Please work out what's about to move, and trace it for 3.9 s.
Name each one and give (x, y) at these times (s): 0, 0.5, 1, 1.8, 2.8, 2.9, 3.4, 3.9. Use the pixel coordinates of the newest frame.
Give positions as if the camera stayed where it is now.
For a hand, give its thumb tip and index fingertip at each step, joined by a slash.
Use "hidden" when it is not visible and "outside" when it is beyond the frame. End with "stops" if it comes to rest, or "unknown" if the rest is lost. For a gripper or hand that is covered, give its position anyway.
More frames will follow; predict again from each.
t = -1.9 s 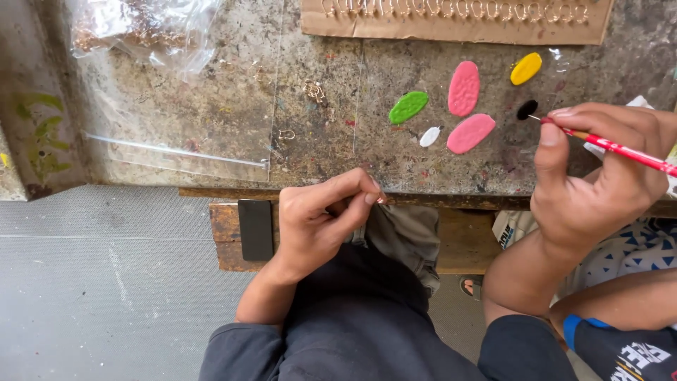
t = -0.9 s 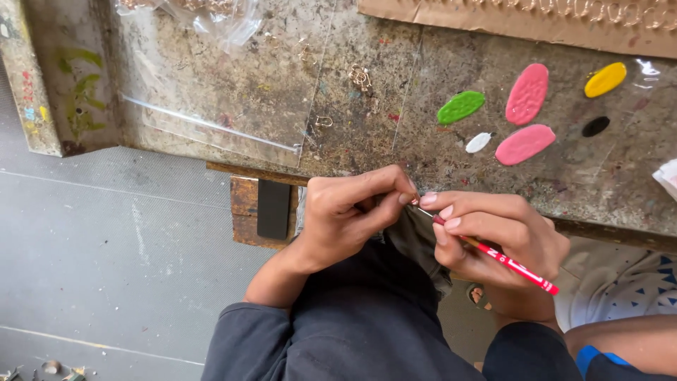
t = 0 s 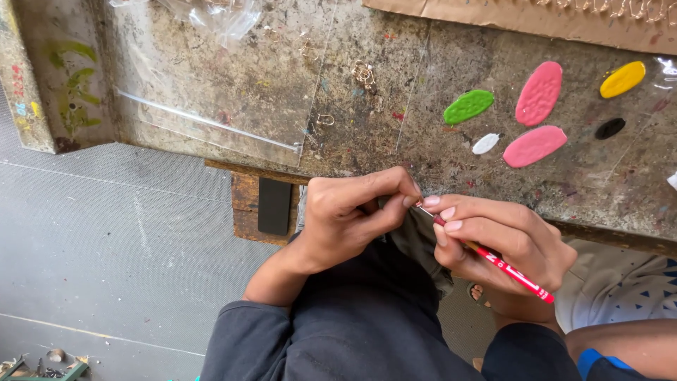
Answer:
red fine-tipped painting tool: (489, 256) (488, 257) (487, 257) (506, 266) outside outside outside outside
left hand: (405, 193)/(411, 195) (405, 192)/(411, 197) (404, 194)/(409, 197) (406, 196)/(411, 196) (411, 190)/(413, 197) (414, 191)/(411, 203) (413, 193)/(414, 212) (411, 192)/(412, 209)
right hand: (437, 227)/(452, 228) (437, 228)/(451, 231) (438, 227)/(451, 229) (463, 242)/(471, 243) outside outside outside outside

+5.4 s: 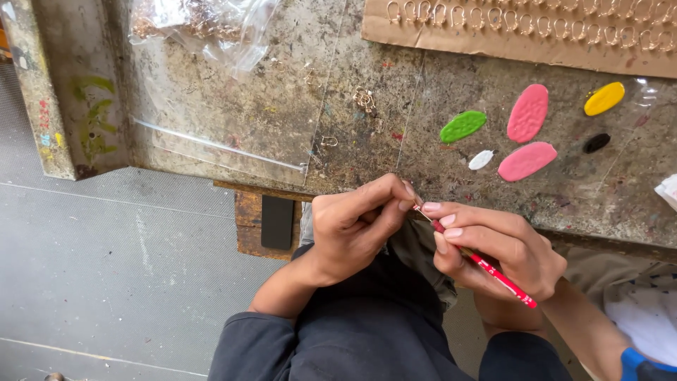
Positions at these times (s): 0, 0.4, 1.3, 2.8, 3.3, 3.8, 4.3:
red fine-tipped painting tool: (478, 260) (477, 261) (478, 259) outside outside (510, 267) (492, 261)
right hand: (442, 239)/(451, 234) (440, 235)/(449, 238) (442, 238)/(456, 239) (673, 114)/(673, 120) (671, 117)/outside (456, 227)/(472, 238) (446, 227)/(457, 235)

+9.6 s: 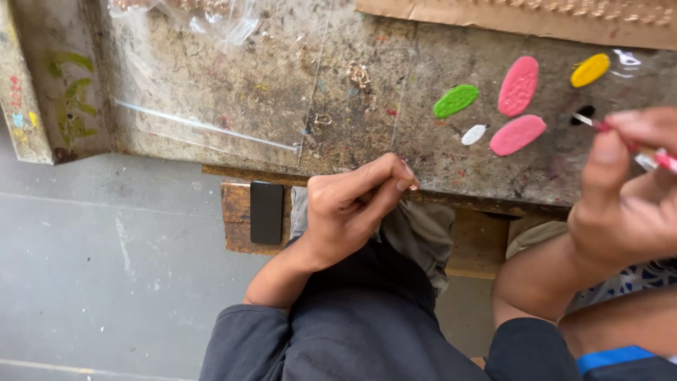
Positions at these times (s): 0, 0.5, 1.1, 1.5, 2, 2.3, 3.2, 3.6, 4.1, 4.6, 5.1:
red fine-tipped painting tool: (645, 151) outside (660, 107) outside outside (515, 221) (497, 220) (497, 220) (497, 221) (511, 228) (490, 225)
small gold earring: (413, 187) (410, 189) (408, 203) (413, 201) (416, 195) (416, 194) (415, 192) (416, 193) (415, 194) (415, 194) (416, 205)
left hand: (402, 178)/(406, 178) (401, 178)/(400, 189) (402, 192)/(403, 199) (403, 189)/(408, 193) (407, 183)/(406, 200) (405, 185)/(408, 184) (403, 183)/(409, 182) (402, 184)/(409, 181) (403, 184)/(409, 183) (404, 186)/(409, 187) (404, 196)/(409, 197)
right hand: (617, 129)/(625, 131) (626, 76)/(633, 84) (620, 80)/(624, 88) (624, 73)/(632, 84) (638, 134)/(650, 133) (451, 202)/(466, 208) (442, 192)/(451, 203) (442, 193)/(452, 203) (441, 193)/(451, 205) (463, 212)/(464, 198) (440, 197)/(452, 190)

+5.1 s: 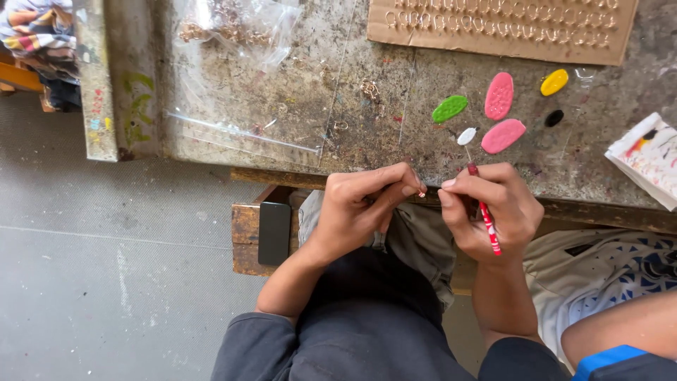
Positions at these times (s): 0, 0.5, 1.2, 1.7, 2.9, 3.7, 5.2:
red fine-tipped painting tool: (484, 210) (584, 211) (556, 227) (571, 227) (569, 230) (581, 227) (611, 202)
small gold earring: (421, 194) (411, 223) (546, 54) outside outside outside outside
left hand: (411, 187)/(415, 187) (399, 208)/(406, 211) outside outside outside (450, 48)/(510, 38) (311, 124)/(328, 119)
right hand: (440, 188)/(450, 183) (553, 180)/(559, 179) (530, 206)/(537, 199) (542, 213)/(548, 204) (540, 215)/(546, 207) (597, 243)/(592, 199) (596, 207)/(607, 199)

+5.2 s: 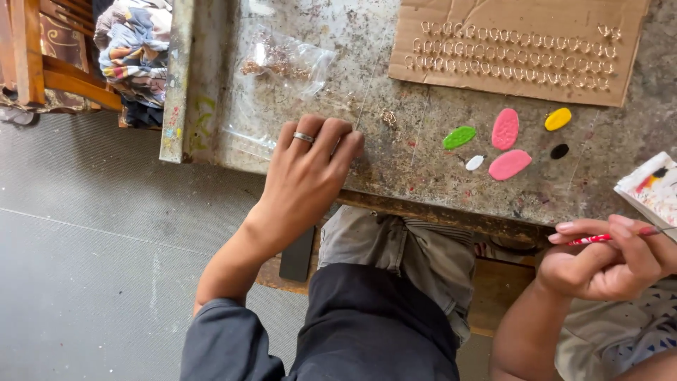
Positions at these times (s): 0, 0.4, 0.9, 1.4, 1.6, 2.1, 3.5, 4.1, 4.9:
red fine-tipped painting tool: (619, 235) (488, 258) (464, 245) (460, 244) (462, 242) (478, 246) (545, 169) (542, 171) (554, 171)
small gold earring: hidden (447, 228) (441, 235) (433, 235) (434, 233) (427, 220) (422, 205) stops
left hand: (338, 144)/(351, 141) (439, 241)/(442, 226) (441, 240)/(444, 231) (440, 229)/(437, 224) (439, 227)/(436, 224) (430, 214)/(427, 213) (423, 192)/(421, 190) stops
right hand: (607, 240)/(613, 231) (457, 242)/(490, 246) (435, 234)/(455, 230) (441, 232)/(451, 236) (447, 227)/(454, 233) (452, 232)/(457, 229) (526, 149)/(537, 159) (527, 152)/(539, 159) (537, 153)/(550, 161)

